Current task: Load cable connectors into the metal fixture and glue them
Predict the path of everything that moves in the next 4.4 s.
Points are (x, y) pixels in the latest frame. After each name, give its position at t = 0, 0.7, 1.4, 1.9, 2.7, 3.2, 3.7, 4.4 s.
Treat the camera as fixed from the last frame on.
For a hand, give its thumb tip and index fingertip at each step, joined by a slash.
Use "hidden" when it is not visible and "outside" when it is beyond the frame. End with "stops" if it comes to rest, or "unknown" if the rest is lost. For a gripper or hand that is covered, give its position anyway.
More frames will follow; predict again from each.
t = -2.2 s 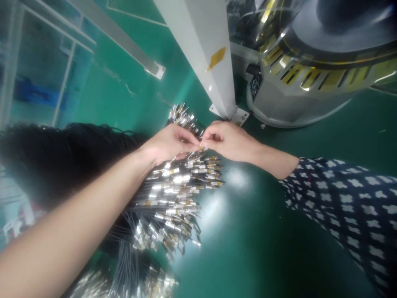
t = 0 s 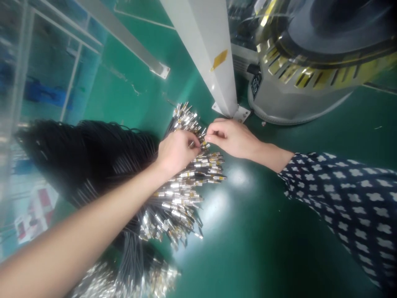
large coiled bundle of black cables with metal connectors: (121, 161) (124, 158) (122, 158) (121, 158) (119, 161) (111, 161) (110, 154) (99, 145)
left hand: (198, 148)/(199, 148) (203, 148)/(202, 146) (203, 149)/(200, 148) (204, 150)/(200, 149) (206, 148)/(200, 145) (204, 149)/(207, 144) (186, 133)/(179, 124) (163, 118)/(165, 126)
right hand: (207, 137)/(211, 143) (205, 136)/(209, 142) (202, 135)/(205, 142) (200, 137)/(201, 143) (201, 138)/(203, 144) (231, 140)/(227, 141) (241, 142)/(236, 147) (243, 143)/(237, 147)

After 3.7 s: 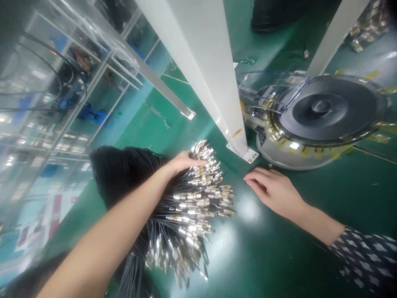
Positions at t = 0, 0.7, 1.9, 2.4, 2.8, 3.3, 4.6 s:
large coiled bundle of black cables with metal connectors: (144, 175) (142, 170) (145, 179) (147, 178) (148, 180) (148, 176) (151, 202)
left hand: (204, 164)/(198, 156) (189, 154)/(189, 158) (203, 181)/(191, 165) (193, 194)/(195, 186) (198, 198)/(196, 186) (214, 182)/(213, 176) (208, 183)/(210, 182)

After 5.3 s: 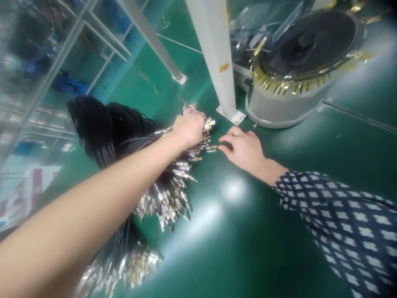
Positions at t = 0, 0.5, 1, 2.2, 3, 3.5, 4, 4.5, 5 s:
large coiled bundle of black cables with metal connectors: (127, 137) (126, 148) (128, 149) (127, 148) (124, 149) stops
left hand: (194, 135)/(202, 126) (221, 183)/(229, 185) (209, 155)/(213, 152) (202, 154)/(207, 154) (204, 154)/(206, 157) (207, 155)/(208, 158) (209, 155)/(206, 158) (207, 157)/(207, 158) (207, 159)/(210, 156)
right hand: (222, 146)/(221, 144) (220, 148)/(217, 149) (220, 152)/(217, 143) (221, 152)/(218, 144) (214, 147)/(217, 153) (217, 149)/(217, 154) (213, 149)/(213, 155) (212, 153)/(213, 159) (234, 145)/(232, 150)

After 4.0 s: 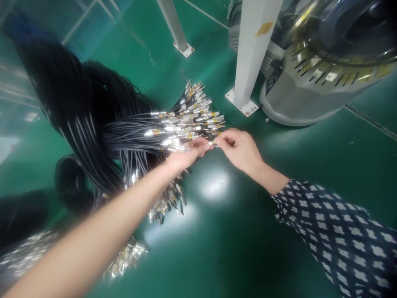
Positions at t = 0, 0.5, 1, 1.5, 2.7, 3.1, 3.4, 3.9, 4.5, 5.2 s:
large coiled bundle of black cables with metal connectors: (105, 124) (104, 126) (104, 126) (106, 127) (97, 133) (101, 118) (106, 129) (111, 114) (108, 123) (80, 119)
left hand: (212, 147)/(208, 149) (210, 148)/(209, 150) (209, 150)/(212, 147) (213, 146)/(211, 151) (166, 167)/(166, 137) (159, 129)/(158, 111) (161, 120)/(155, 107) (173, 139)/(174, 98) (152, 118)/(150, 94) (129, 152)/(121, 122)
right hand: (217, 140)/(217, 147) (215, 144)/(217, 151) (243, 138)/(239, 144) (219, 144)/(220, 151) (201, 147)/(189, 142) (232, 135)/(223, 130) (239, 142)/(231, 141) (237, 142)/(227, 143) (237, 143)/(230, 144) (237, 148)/(231, 148)

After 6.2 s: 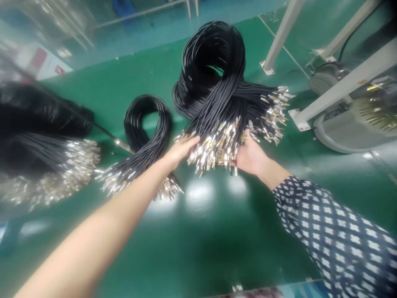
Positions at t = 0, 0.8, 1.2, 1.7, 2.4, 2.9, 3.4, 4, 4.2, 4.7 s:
large coiled bundle of black cables with metal connectors: (220, 95) (219, 94) (214, 98) (207, 102) (202, 101) (188, 108) (194, 108) (190, 105) (189, 103) (198, 102)
left hand: (200, 136)/(197, 141) (181, 160)/(182, 159) (203, 143)/(203, 144) (181, 150)/(181, 149) (184, 222)/(190, 220) (186, 221)/(190, 220) (182, 222)/(189, 219) stops
right hand: (250, 123)/(226, 148) (272, 106)/(251, 118) (270, 104)/(253, 117) (260, 118)/(263, 125) (200, 127)/(194, 117) (178, 95)/(189, 86) (191, 120)/(191, 114) (181, 121)/(196, 120) (181, 122)/(195, 121) (199, 128)/(193, 126)

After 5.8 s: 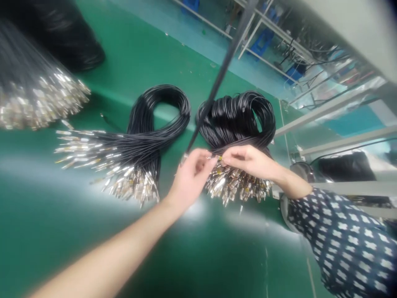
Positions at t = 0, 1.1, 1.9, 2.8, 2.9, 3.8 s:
large coiled bundle of black cables with metal connectors: (239, 137) (253, 133) (256, 132) (254, 134) (254, 134) (245, 143)
left hand: (214, 162)/(211, 163) (226, 164)/(221, 169) (228, 158)/(222, 169) (220, 165)/(215, 170) (220, 166)/(216, 173) (208, 189)/(208, 195)
right hand: (222, 162)/(224, 168) (224, 163)/(223, 167) (230, 162)/(230, 164) (220, 164)/(221, 170) (219, 166)/(222, 173) (212, 175)/(209, 175)

